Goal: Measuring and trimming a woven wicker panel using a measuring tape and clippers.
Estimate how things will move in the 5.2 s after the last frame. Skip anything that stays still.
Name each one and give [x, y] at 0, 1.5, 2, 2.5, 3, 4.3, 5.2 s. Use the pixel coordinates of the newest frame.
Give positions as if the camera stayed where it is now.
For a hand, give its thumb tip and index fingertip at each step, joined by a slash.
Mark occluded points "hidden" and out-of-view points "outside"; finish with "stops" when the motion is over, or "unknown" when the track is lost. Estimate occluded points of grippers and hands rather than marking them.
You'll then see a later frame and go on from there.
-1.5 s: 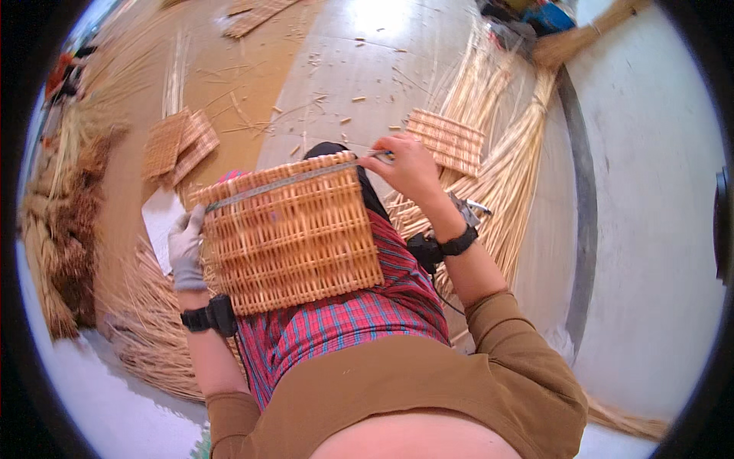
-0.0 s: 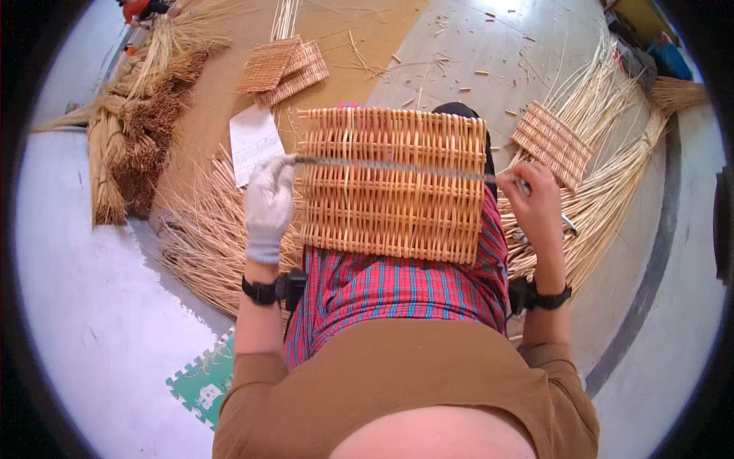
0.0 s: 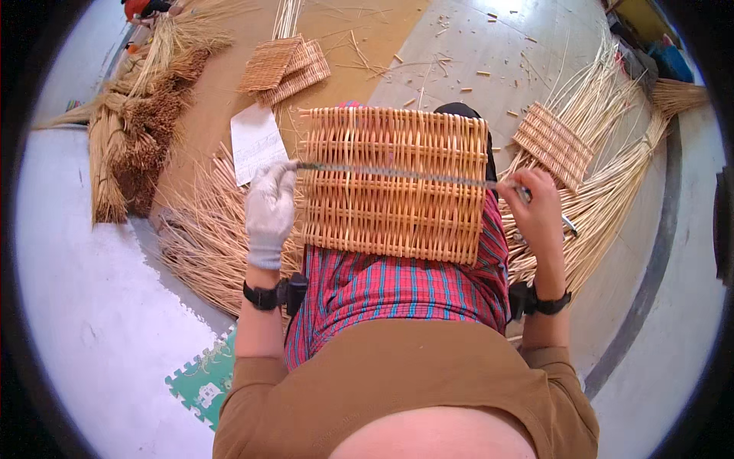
large woven wicker panel: [392, 184] [391, 171] [392, 170] [386, 167] [389, 168] [417, 176] [393, 182]
measuring tape: [521, 193] [499, 238] [494, 242] [488, 224] [546, 209] hidden [454, 243]
left hand: [292, 171]/[295, 162] [309, 231]/[299, 219] [306, 227]/[296, 215] [302, 226]/[293, 211] [313, 233]/[303, 216] [333, 169]/[361, 150] [254, 179]/[244, 171]
right hand: [500, 185]/[513, 182] [484, 235]/[495, 232] [486, 240]/[492, 238] [476, 234]/[487, 234] [532, 201]/[537, 202] [387, 245]/[395, 231] [475, 96]/[463, 119]

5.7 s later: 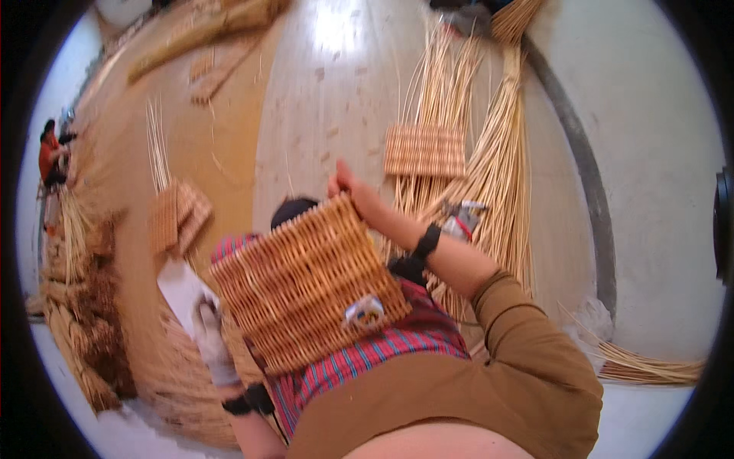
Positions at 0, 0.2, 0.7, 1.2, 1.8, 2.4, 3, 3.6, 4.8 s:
large woven wicker panel: [307, 285] [307, 288] [308, 290] [309, 289] [309, 289] [309, 289] [309, 290] [315, 298] [298, 284]
left hand: [204, 309]/[205, 296] [218, 300]/[217, 288] [218, 309]/[218, 296] [221, 310]/[221, 298] [221, 309]/[222, 297] [224, 309]/[224, 298] [223, 306]/[220, 296] [285, 289]/[264, 243] [343, 251]/[348, 215]
right hand: [339, 163]/[336, 195] [337, 162]/[339, 198] [324, 173]/[332, 205] [323, 175]/[331, 205] [323, 178]/[323, 208] [320, 182]/[315, 213] [322, 187]/[319, 213] [356, 261]/[341, 223] [361, 282]/[369, 243]

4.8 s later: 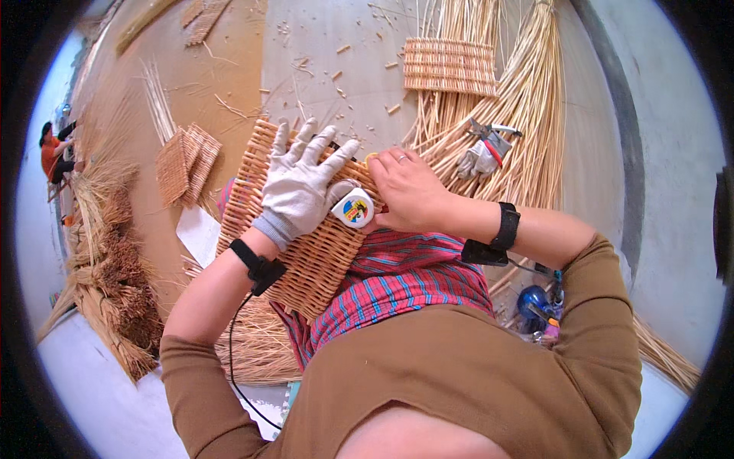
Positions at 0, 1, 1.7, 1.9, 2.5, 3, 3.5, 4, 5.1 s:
large woven wicker panel: [300, 224] [312, 222] [302, 227] [302, 228] [317, 236] [317, 242] [326, 243] [326, 241] [304, 244]
measuring tape: [353, 208] [353, 208] [313, 258] [310, 256] [348, 153] [360, 159] [356, 185] [364, 177] [317, 183]
left hand: [346, 184]/[350, 144] [303, 190]/[289, 154] [231, 199]/[228, 188] [285, 150]/[279, 146] [312, 168]/[312, 168] [304, 167]/[304, 161] [308, 167]/[307, 172] [310, 168]/[304, 165] [242, 271]/[254, 269]
right hand: [369, 215]/[377, 172] [394, 255]/[407, 205] [346, 247]/[330, 226] [345, 258]/[323, 242] [361, 162]/[349, 136] [365, 162]/[355, 132] [356, 177]/[349, 149] [362, 172]/[354, 149] [368, 147]/[371, 135]

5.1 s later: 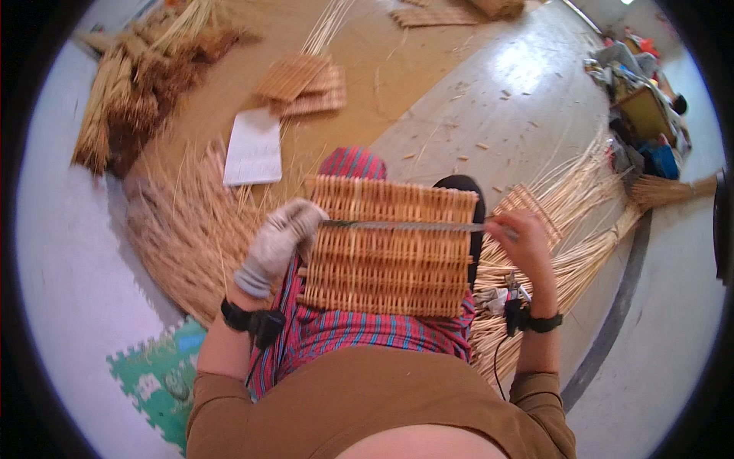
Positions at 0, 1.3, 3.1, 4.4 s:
measuring tape: [507, 232] [490, 229] [461, 264] [461, 263]
left hand: [316, 215]/[323, 224] [308, 199]/[304, 182] [317, 164]/[328, 181] [313, 138]/[327, 164]
right hand: [482, 232]/[487, 226] [477, 225]/[487, 226] [457, 243]/[452, 259] [461, 242]/[456, 254]

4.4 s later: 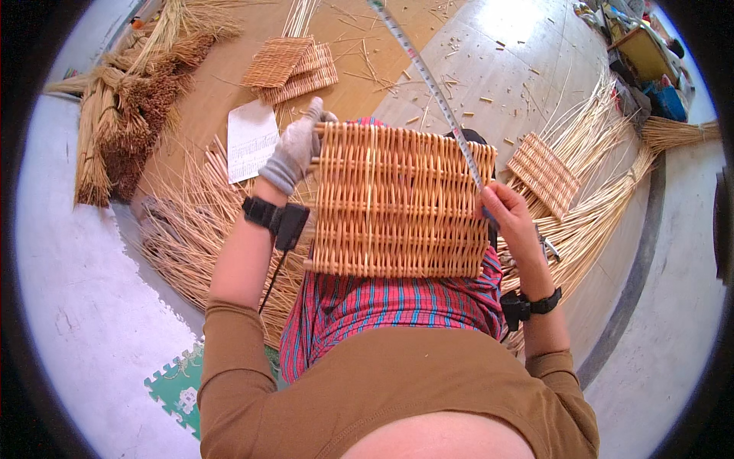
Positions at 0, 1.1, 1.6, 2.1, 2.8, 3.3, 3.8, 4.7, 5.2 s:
large woven wicker panel: [401, 201] [392, 197] [392, 197] [406, 198] [400, 158] [400, 158] [411, 165] [404, 157] [422, 162]
measuring tape: [490, 212] [512, 182] [511, 177] [521, 218] [502, 178] [501, 175] [513, 229] [488, 232] [481, 236]
left hand: [315, 102]/[335, 126] [324, 136]/[324, 137] [319, 137]/[317, 139] [325, 192]/[317, 179] [317, 150]/[313, 132] [318, 150]/[314, 134] [301, 186]/[304, 177] [316, 204]/[302, 184] [320, 203]/[308, 182]
right hand: [486, 190]/[483, 204] [500, 174]/[508, 178] [499, 171]/[507, 175] [502, 212]/[512, 213] [497, 175]/[492, 163] [497, 171]/[499, 172] [499, 223]/[505, 224] [486, 229]/[489, 228] [465, 246]/[484, 233]

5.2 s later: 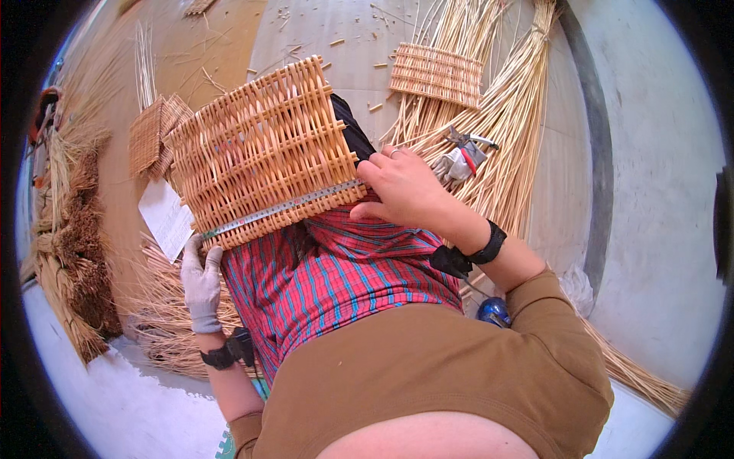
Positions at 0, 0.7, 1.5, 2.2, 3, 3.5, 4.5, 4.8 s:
large woven wicker panel: [266, 154] [262, 152] [253, 157] [261, 156] [257, 147] [235, 144] [206, 148] [223, 135]
measuring tape: [373, 181] [377, 161] [386, 166] hidden hidden hidden hidden hidden
red-handled clippers: [464, 150] [464, 150] [464, 150] [464, 150] [457, 149] [467, 139] [366, 149] [352, 154]
left hand: [215, 246]/[200, 233] [221, 247]/[202, 226] [243, 252]/[220, 246] [208, 258]/[193, 252] [254, 214]/[258, 189] [249, 204]/[254, 174] [233, 212]/[230, 176] [236, 214]/[235, 179]
right hand: [356, 203]/[370, 178] [361, 177]/[386, 167] [363, 174]/[374, 153] [407, 147]/[415, 150] [459, 171]/[472, 139] [455, 153]/[454, 151] [351, 153]/[369, 139] [334, 166]/[334, 137]

